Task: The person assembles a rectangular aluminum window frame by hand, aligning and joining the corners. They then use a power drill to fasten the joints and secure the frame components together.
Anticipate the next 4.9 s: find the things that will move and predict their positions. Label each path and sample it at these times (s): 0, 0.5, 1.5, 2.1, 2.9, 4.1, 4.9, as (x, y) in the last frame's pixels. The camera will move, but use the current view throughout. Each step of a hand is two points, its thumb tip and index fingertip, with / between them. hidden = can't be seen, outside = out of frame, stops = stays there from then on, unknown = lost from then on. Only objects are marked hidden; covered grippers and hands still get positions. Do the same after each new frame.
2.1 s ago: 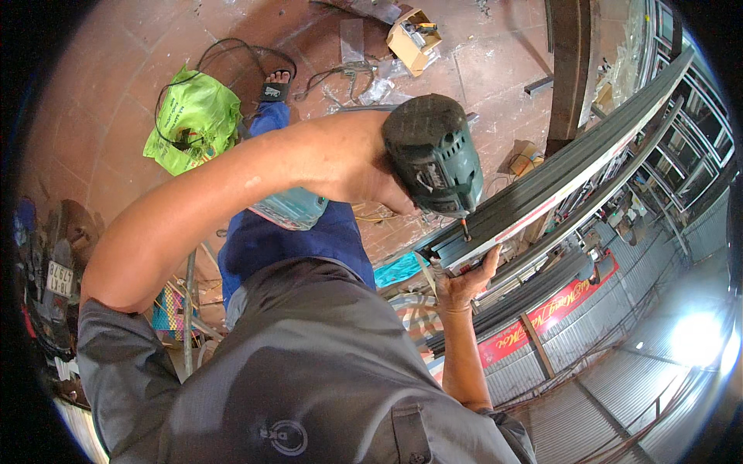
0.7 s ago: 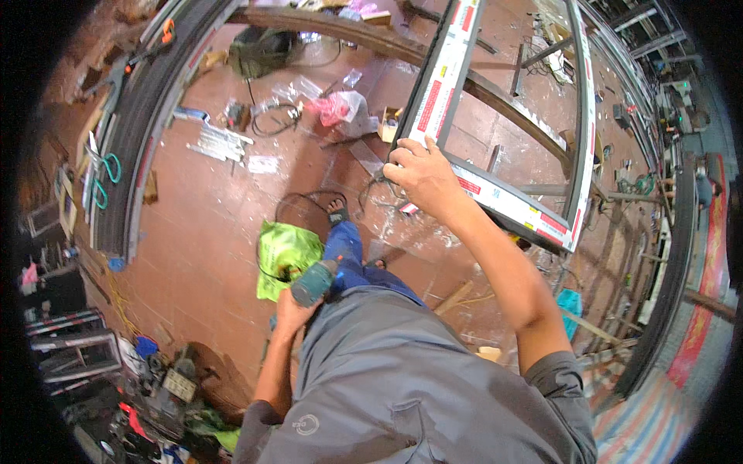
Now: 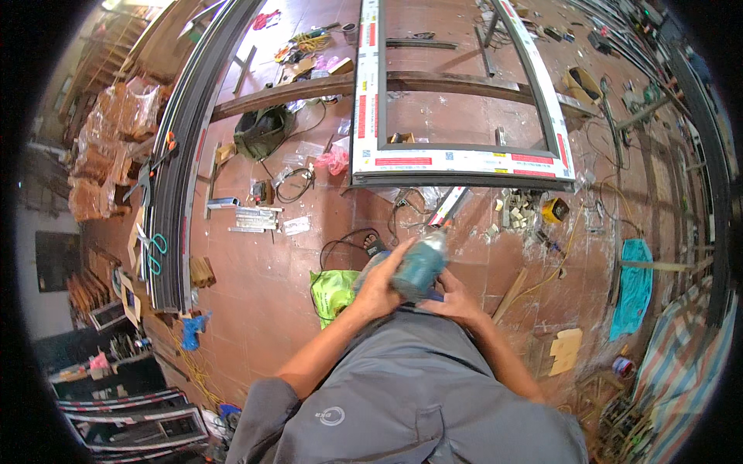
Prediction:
teal cordless drill: (419, 269) (487, 279) (464, 301) (481, 280) (493, 275) stops
short wooden plank: (510, 295) (510, 295) (510, 295) (510, 295) (510, 295) (461, 334) (341, 205)
left hand: (416, 292)/(412, 241) (420, 290)/(424, 257) (391, 169)/(408, 132) (529, 160)/(544, 145) (555, 169)/(565, 149) (483, 175)/(507, 168) (452, 204)/(451, 197)
right hand: (424, 298)/(428, 267) (461, 283)/(469, 269) (483, 333)/(482, 303) (493, 273)/(493, 274) (497, 284)/(497, 292) (452, 337)/(441, 330) (339, 248)/(327, 237)

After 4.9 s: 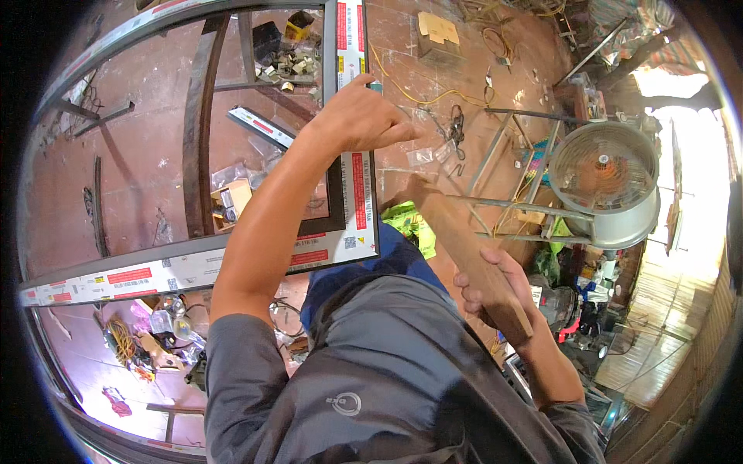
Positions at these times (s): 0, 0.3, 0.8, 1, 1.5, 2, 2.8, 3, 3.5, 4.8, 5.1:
short wooden plank: (470, 258) (426, 260) (471, 231) (472, 232) (468, 187) (471, 188) (457, 181) (450, 180) (460, 186) (422, 122) (430, 146)
left hand: (415, 132)/(383, 132) (426, 131)/(390, 121) (381, 181)/(374, 180) (349, 281)/(355, 290) (345, 253)/(349, 249) (354, 256)/(351, 266) (354, 256)/(342, 255) (394, 241)/(346, 243) (388, 253)/(370, 249) (310, 256)/(310, 263) (362, 246)/(355, 248)
right hand: (492, 250)/(460, 265) (426, 236)/(407, 251) (483, 220)/(464, 226) (478, 219)/(464, 226) (472, 180)/(462, 188) (468, 182)/(464, 192) (455, 179)/(453, 187) (449, 182)/(445, 186) (470, 195)/(467, 190) (442, 170)/(436, 142) (447, 184)/(442, 166)

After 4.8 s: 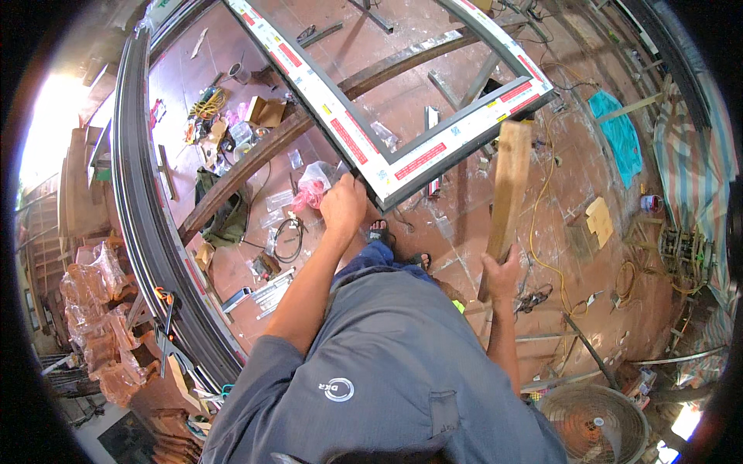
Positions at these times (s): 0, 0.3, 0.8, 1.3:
short wooden plank: (506, 203) (495, 241) (493, 254) (489, 259)
left hand: (357, 183)/(351, 188) (385, 219)/(380, 213) (388, 212)/(383, 212) (374, 228)/(376, 210)
right hand: (484, 255)/(503, 239) (477, 285)/(490, 273) (476, 293)/(487, 285) (471, 292)/(480, 284)

